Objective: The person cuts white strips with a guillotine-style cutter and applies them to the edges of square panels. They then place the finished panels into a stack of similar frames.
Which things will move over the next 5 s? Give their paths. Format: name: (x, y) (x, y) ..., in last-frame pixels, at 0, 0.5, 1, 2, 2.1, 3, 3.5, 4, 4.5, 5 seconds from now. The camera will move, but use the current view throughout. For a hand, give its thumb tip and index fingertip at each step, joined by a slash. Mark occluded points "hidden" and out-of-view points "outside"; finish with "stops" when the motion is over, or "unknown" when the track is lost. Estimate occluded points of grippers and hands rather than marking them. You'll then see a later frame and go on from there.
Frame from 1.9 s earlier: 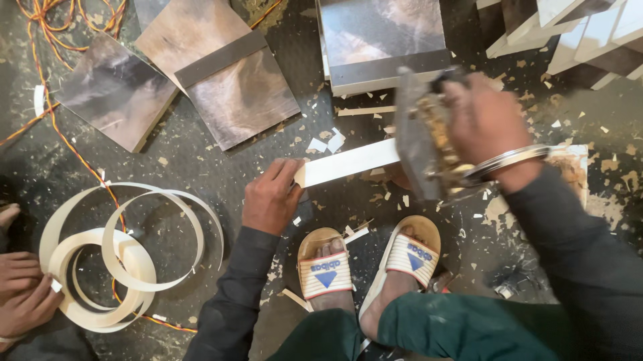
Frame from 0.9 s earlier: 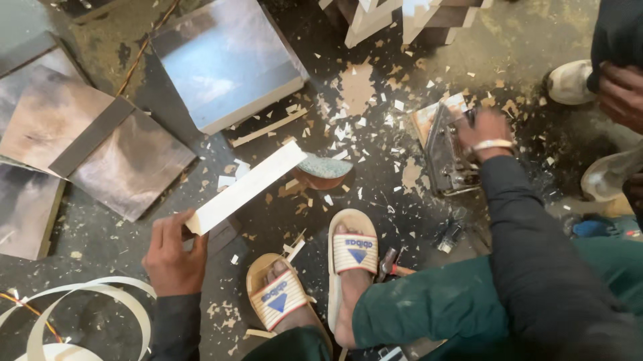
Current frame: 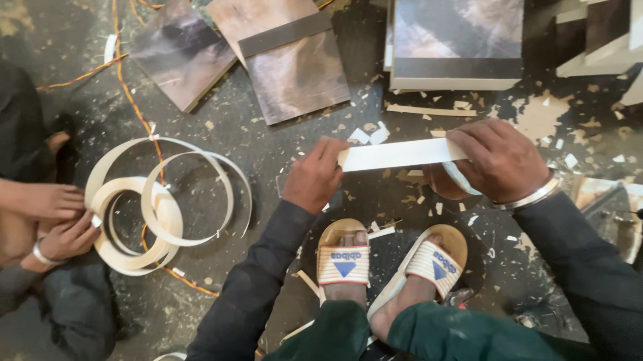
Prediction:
square marbled panel with white edge: (400, 155) (405, 158) (407, 157) (423, 156) (415, 159) (410, 159) (413, 161) (395, 168) (410, 163) (402, 166)
left hand: (339, 167)/(345, 146) (340, 168)/(346, 148) (343, 169)/(345, 148) (356, 175)/(354, 162) (355, 172)/(356, 157) (363, 166)/(361, 147) (353, 175)/(351, 151) (359, 172)/(365, 156) stops
right hand: (455, 162)/(451, 133) (455, 166)/(453, 134) (455, 172)/(456, 136) (323, 136)/(361, 111) (352, 136)/(389, 118) (297, 154)/(335, 114) (340, 152)/(381, 103) (417, 131)/(431, 103) (484, 144)/(477, 143) (469, 143)/(482, 149)

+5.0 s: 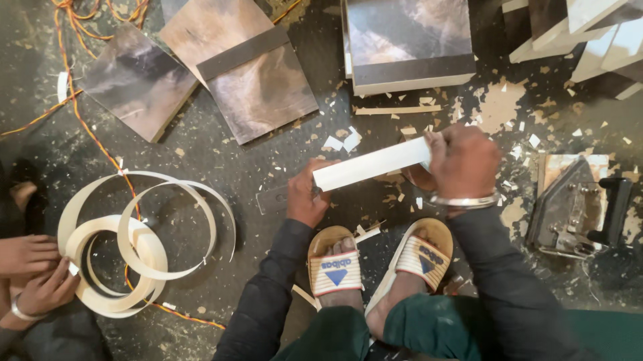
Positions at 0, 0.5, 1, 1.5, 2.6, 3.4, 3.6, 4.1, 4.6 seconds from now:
square marbled panel with white edge: (372, 165) (376, 163) (354, 150) (246, 149) (312, 175) (311, 177) (311, 175) (311, 175) (316, 177)
flat dark metal blade: (272, 200) hidden hidden hidden (375, 214) (385, 211) (394, 226) (383, 210) (361, 161)
left hand: (334, 175)/(334, 163) (330, 176)/(330, 158) (309, 165)/(304, 142) (203, 148)/(201, 139) (298, 148)/(283, 133) (297, 149)/(283, 133) (297, 148)/(284, 132) (298, 147)/(286, 133) (304, 150)/(289, 133)
right hand: (431, 135)/(443, 140) (451, 140)/(451, 147) (333, 210)/(332, 192) (299, 207)/(296, 190) (372, 196)/(372, 178) (382, 201)/(381, 196) (383, 199)/(379, 198) (373, 190)/(377, 183) (357, 173)/(356, 157)

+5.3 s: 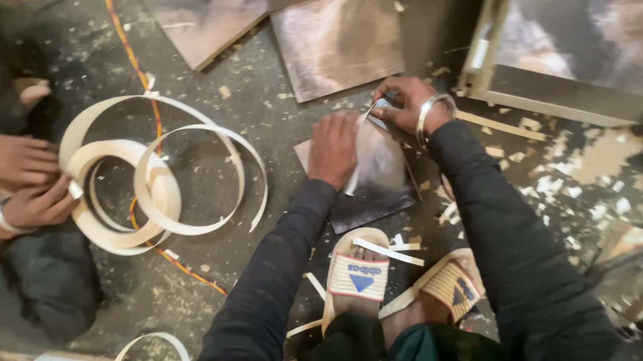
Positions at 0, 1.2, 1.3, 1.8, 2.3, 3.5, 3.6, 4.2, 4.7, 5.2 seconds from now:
square marbled panel with white edge: (367, 170) (368, 193) (371, 194) (350, 201) (356, 202) (371, 214) (369, 217) (337, 205) (371, 217) (493, 144)
flat dark metal blade: (387, 115) (551, 221) stops
folded sandpaper disc: hidden (410, 176) (410, 184) (404, 187) (399, 181) (365, 173) (362, 172) (363, 174) (410, 199) (435, 209)
left hand: (355, 130)/(356, 111) (363, 171)/(344, 155) (363, 174)/(343, 163) (332, 193)/(314, 174) (340, 195)/(328, 185) (372, 216)/(338, 198) (371, 218)/(337, 198) (343, 202)/(329, 193) (351, 199)/(333, 194) (530, 70)/(495, 62)
right hand: (371, 110)/(373, 95) (405, 197)/(424, 153) (387, 201)/(415, 151) (396, 198)/(412, 158) (386, 186)/(413, 144) (409, 175)/(378, 168) (409, 166)/(349, 164) (348, 193)/(373, 150) (401, 215)/(420, 179) (514, 195)/(516, 166)

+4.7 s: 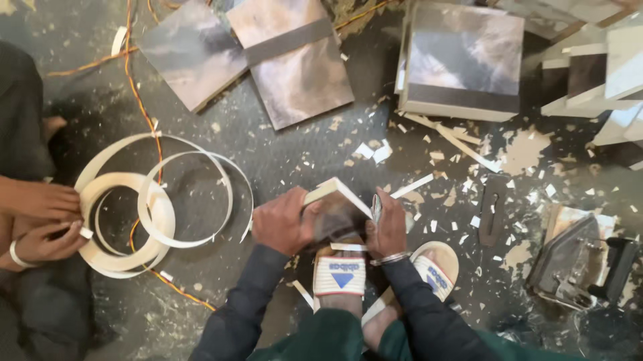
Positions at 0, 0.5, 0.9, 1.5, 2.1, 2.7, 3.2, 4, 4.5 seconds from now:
square marbled panel with white edge: (336, 211) (408, 134) (497, 57) (463, 53) (469, 59) stops
square brown marbled panel with dark stripe: (299, 74) (299, 74) (299, 74) (299, 74) (299, 74) (309, 76) (373, 165) (372, 183) (366, 181)
folded sandpaper disc: (377, 208) (399, 217) stops
coiled white edge-banding strip: (163, 204) (163, 204) (163, 204) (163, 204) (163, 204) (163, 204) (163, 204) (163, 204) (162, 217)
left hand: (320, 201)/(305, 199) (408, 81)/(391, 80) (464, 18)/outside (407, 108)/(398, 61) (336, 79)/(312, 47) (279, 89)/(256, 72) (337, 185)/(338, 166) (343, 193)/(341, 158) (237, 225)/(249, 207)
right hand: (369, 220)/(382, 190) (437, 176)/(437, 157) (535, 74)/(527, 75) (470, 125)/(509, 90) (493, 115)/(514, 119) (323, 78)/(349, 43) (400, 175)/(419, 141) (404, 193)/(402, 170) (400, 191)/(395, 171)

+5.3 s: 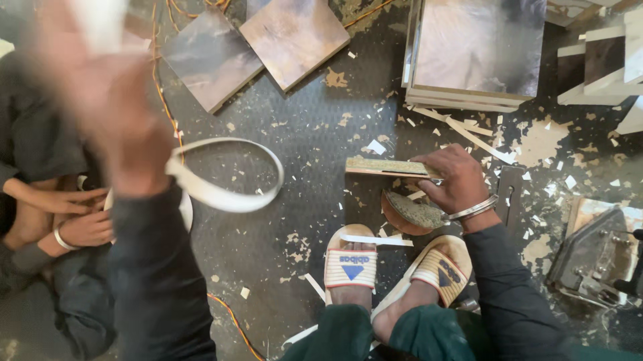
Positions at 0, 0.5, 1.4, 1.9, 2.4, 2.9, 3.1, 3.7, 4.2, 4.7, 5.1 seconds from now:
metal clothes iron: (598, 259) (598, 259) (598, 259) (598, 259) (598, 259) (584, 257) (584, 230) (485, 174) (473, 173) (466, 172) (449, 174)
square brown marbled panel with dark stripe: (392, 167) (409, 170) (417, 170) (418, 168) (424, 168) (424, 167) (424, 169) (424, 170) (419, 169) (409, 167) (393, 167)
coiled white edge-banding strip: (211, 191) (246, 130) (272, 167) (275, 166) (285, 172) (276, 171) (285, 173) (278, 172) (268, 171) (256, 170) (244, 166)
left hand: (93, 40)/(107, 34) (382, 178)/(382, 145) (390, 176)/(398, 149) (402, 181)/(401, 147) (408, 182)/(406, 151) (410, 179)/(405, 153) (410, 180)/(405, 155) (411, 180)/(406, 154) (409, 180)/(404, 152) (399, 177)/(390, 146) (387, 177)/(375, 154)
right hand: (420, 182)/(416, 160) (424, 182)/(430, 151) (443, 177)/(459, 156) (444, 176)/(459, 147) outside (642, 209)/(608, 224) outside/(622, 206) (525, 118)/(510, 157) (498, 122)/(492, 145) (485, 123)/(483, 148) (465, 121)/(465, 149)

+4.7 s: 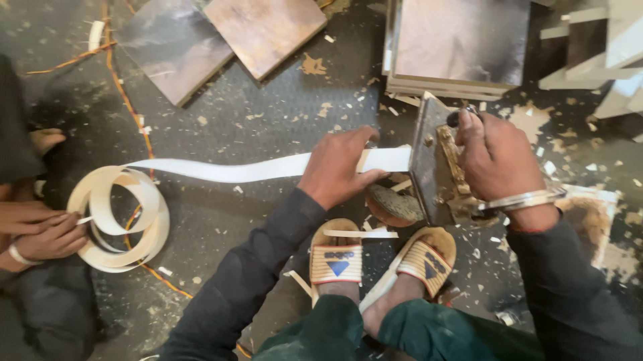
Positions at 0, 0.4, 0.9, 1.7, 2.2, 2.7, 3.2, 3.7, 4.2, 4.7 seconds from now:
metal clothes iron: (447, 162) (411, 168) (369, 165) (306, 168) (276, 164) (282, 164) (304, 162) (325, 167) (360, 163) (403, 161)
square brown marbled panel with dark stripe: (390, 160) (374, 161) (363, 160) (340, 161) (327, 163) (378, 160) (384, 158) (382, 158) (351, 162) (369, 161)
coiled white edge-banding strip: (226, 173) (218, 169) (204, 167) (193, 160) (193, 157) (196, 162) (200, 158) (185, 166) (179, 163) (200, 159)
left hand: (380, 171)/(370, 139) (368, 171)/(355, 147) (341, 173)/(331, 145) (329, 175)/(327, 150) (330, 175)/(331, 147) (332, 171)/(331, 147) (330, 174)/(326, 148) (325, 180)/(320, 133) (332, 176)/(329, 145) (339, 172)/(337, 144)
right hand: (467, 114)/(464, 140) (446, 113)/(446, 142) (423, 111)/(426, 139) (364, 117)/(376, 137) (339, 113)/(359, 132) (330, 113)/(352, 130) (329, 111)/(356, 129) (351, 114)/(379, 129) (384, 114)/(407, 126) (410, 115)/(429, 127)

